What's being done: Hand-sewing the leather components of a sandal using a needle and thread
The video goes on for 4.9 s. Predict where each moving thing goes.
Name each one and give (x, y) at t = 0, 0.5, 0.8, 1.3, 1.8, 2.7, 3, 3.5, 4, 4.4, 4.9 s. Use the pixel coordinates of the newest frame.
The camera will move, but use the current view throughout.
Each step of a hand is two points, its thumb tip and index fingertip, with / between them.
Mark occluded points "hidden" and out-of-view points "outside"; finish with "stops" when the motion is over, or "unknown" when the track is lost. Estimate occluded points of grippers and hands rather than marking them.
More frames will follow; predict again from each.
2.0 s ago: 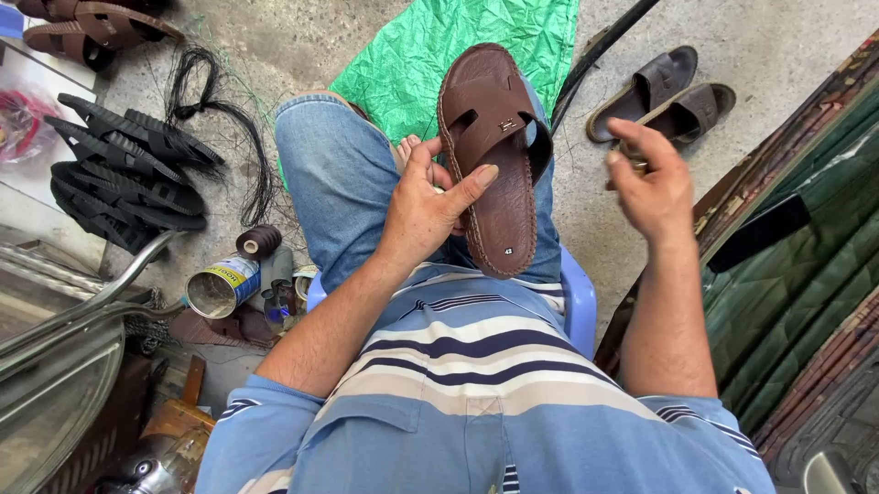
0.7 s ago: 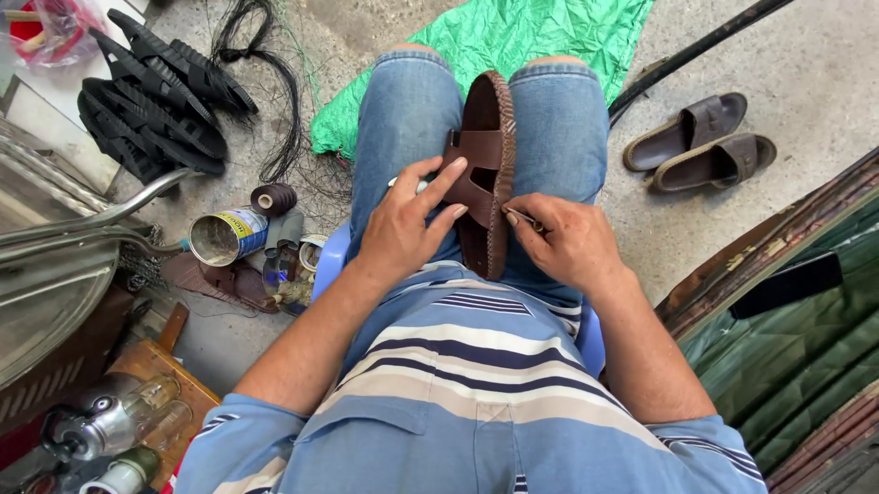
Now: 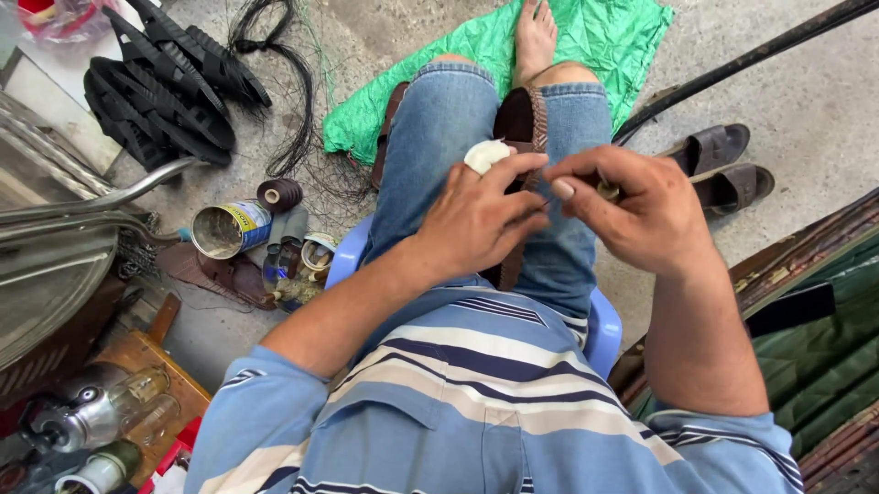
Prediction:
brass-collared stitching awl: (606, 189) (711, 162) (536, 165) (596, 176) (541, 198) (546, 201) (546, 199) (546, 202) (554, 209) (541, 203) (540, 202)
thin dark sewing thread: hidden hidden hidden hidden (435, 164) (410, 199) (409, 198) (444, 193) (482, 188) (514, 184) (521, 184)
left hand: (545, 223)/(547, 202) (103, 69)/(119, 30) (430, 129)/(492, 43) (508, 201)/(512, 166) (503, 206)/(505, 189) (513, 216)/(522, 202) (515, 212)/(525, 195) (502, 207)/(491, 205) (534, 200)/(553, 192) (507, 195)/(508, 171) (515, 189)/(505, 178)
right hand: (552, 186)/(549, 175) (672, 144)/(688, 125) (487, 162)/(508, 150) (558, 177)/(571, 146) (551, 213)/(540, 193) (563, 226)/(540, 197) (553, 211)/(541, 195) (548, 216)/(539, 194) (543, 214)/(539, 195) stops

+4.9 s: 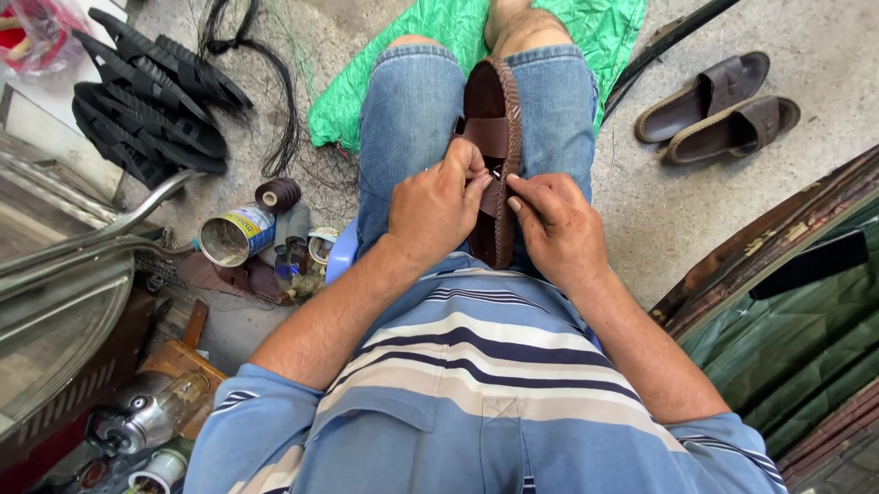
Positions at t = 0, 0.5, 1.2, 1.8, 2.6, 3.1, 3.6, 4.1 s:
brown leather sandal: (493, 159) (489, 154) (485, 165) (481, 164) (474, 159) (475, 163) (471, 162) (481, 163)
brass-collared stitching awl: (515, 189) (513, 189) (583, 201) (620, 191) (514, 207) (586, 160) (552, 184) (552, 190)
thin dark sewing thread: (490, 174) (504, 180) (523, 189) (542, 180) (470, 206) (464, 191) (506, 178) (507, 182)
left hand: (486, 180)/(472, 170) (480, 184)/(492, 172) (474, 197)/(472, 177) (459, 217)/(451, 196) (464, 222)/(463, 185) (442, 207)/(439, 209) (410, 173)/(438, 176) (460, 195)/(478, 174)
right hand: (513, 200)/(509, 181) (511, 200)/(504, 181) (546, 210)/(552, 157) (564, 207)/(586, 166) (482, 208)/(469, 200) (566, 175)/(560, 146) (519, 179)/(516, 176) (516, 188)/(513, 183)

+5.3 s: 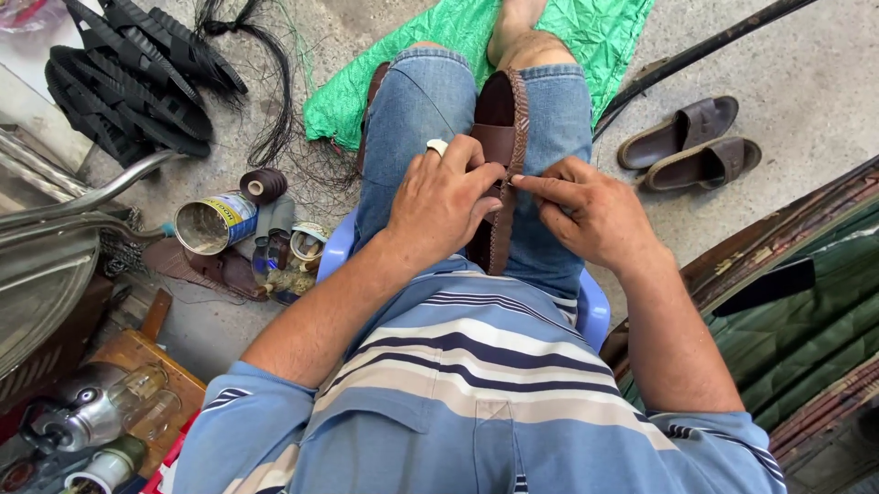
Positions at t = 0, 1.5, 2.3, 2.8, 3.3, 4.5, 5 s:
brass-collared stitching awl: (522, 185) (527, 182) (536, 191) (521, 185) (567, 193) hidden (552, 181)
thin dark sewing thread: (431, 110) (408, 153) (528, 189) (508, 175) (512, 174) (473, 181) (521, 173)
left hand: (495, 204)/(497, 176) (500, 199)/(507, 193) (518, 195)/(525, 186) (502, 190)/(518, 158) (478, 184)/(485, 161) (451, 196)/(442, 198) (488, 213)/(479, 163)
right hand: (541, 206)/(521, 185) (542, 201)/(526, 182) (533, 199)/(522, 184) (526, 196)/(517, 176) (533, 201)/(530, 176) (871, 114)/(860, 84) (524, 178)/(529, 171)

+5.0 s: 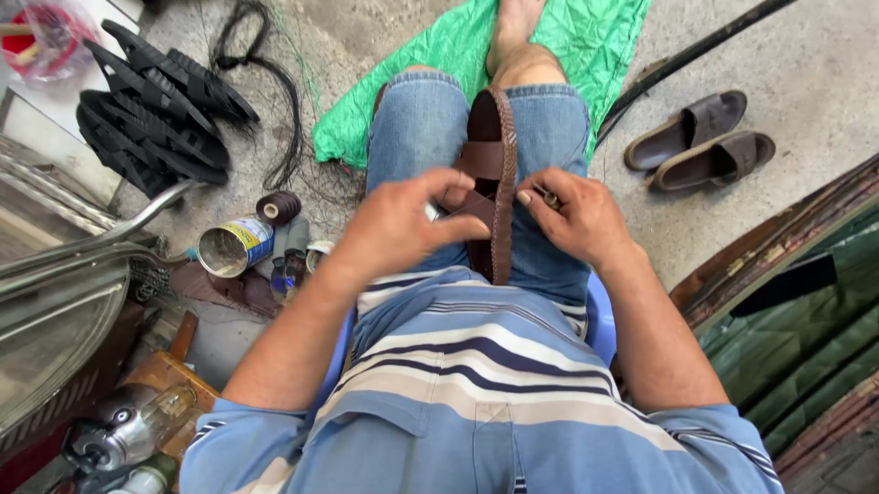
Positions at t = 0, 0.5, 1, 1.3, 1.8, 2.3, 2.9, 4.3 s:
brass-collared stitching awl: (547, 195) (561, 204) (530, 191) (515, 192) (517, 191) (515, 190) (516, 191) (560, 203)
thin dark sewing thread: (514, 189) (516, 201) (407, 185) (382, 182) hidden hidden (473, 193) (510, 194)
left hand: (482, 232)/(472, 183) (459, 198)/(471, 177) (217, 144)/(202, 133) (494, 211)/(485, 181) (494, 203)/(494, 200) (500, 201)/(503, 193) (455, 219)/(451, 216) (472, 206)/(475, 175)
right hand: (519, 193)/(524, 186) (527, 209)/(529, 205) (550, 211)/(522, 187) (537, 214)/(519, 195) (538, 212)/(516, 193) (534, 210)/(517, 191) (529, 210)/(514, 195) (526, 206)/(525, 189)

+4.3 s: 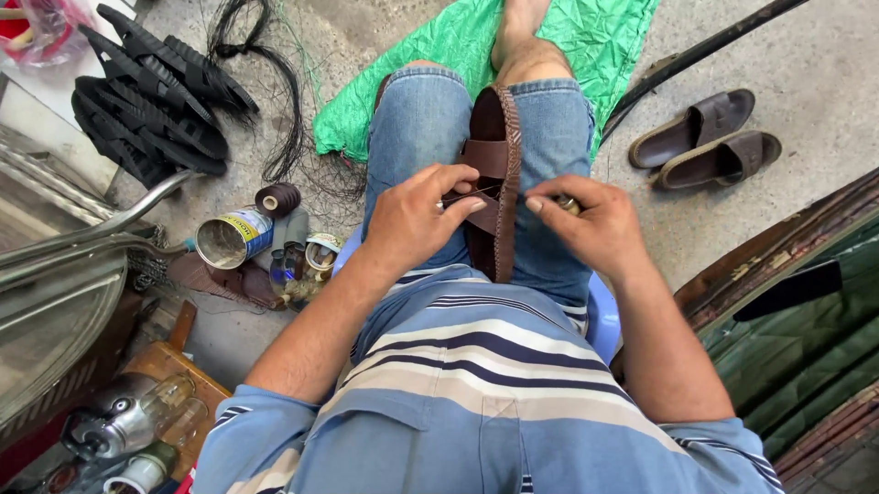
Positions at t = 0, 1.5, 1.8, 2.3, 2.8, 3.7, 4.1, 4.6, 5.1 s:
brass-collared stitching awl: (564, 203) (555, 198) (558, 199) (567, 192) (525, 190) stops
thin dark sewing thread: (514, 193) (522, 196) (508, 187) hidden hidden hidden hidden (511, 190) (472, 199)
left hand: (475, 206)/(478, 174) (460, 192)/(484, 199) (487, 197)/(489, 183) (492, 218)/(493, 217) (478, 203)/(468, 173) (501, 196)/(506, 186) (495, 202)/(494, 198) (505, 202)/(512, 188) (433, 224)/(436, 222)
right hand: (530, 206)/(529, 189) (528, 196)/(532, 185) (527, 191)/(523, 183) (532, 205)/(525, 167) (533, 207)/(523, 188) stops

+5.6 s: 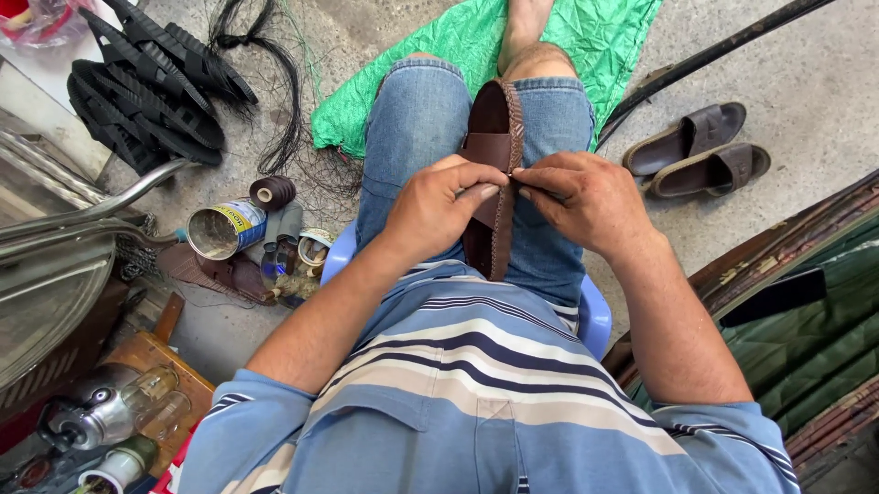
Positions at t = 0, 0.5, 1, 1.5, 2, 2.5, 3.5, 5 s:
brass-collared stitching awl: (521, 180) (523, 180) (547, 195) (566, 194) (519, 191) (589, 164) (569, 194) (514, 174)
thin dark sewing thread: (505, 180) (496, 178) (517, 171) (508, 185) (486, 184) (479, 188) (522, 190) hidden
left hand: (491, 192)/(505, 180) (482, 183)/(482, 152) (498, 171)/(518, 147) (470, 204)/(477, 155) (483, 189)/(480, 156) (460, 206)/(453, 207) (484, 194)/(489, 154) (501, 192)/(505, 186)
right hand: (526, 192)/(521, 178) (528, 192)/(523, 180) (569, 220)/(533, 186) (524, 199)/(528, 184) (490, 190)/(487, 177) (573, 174)/(566, 132) (536, 198)/(536, 191) (541, 191)/(515, 170)

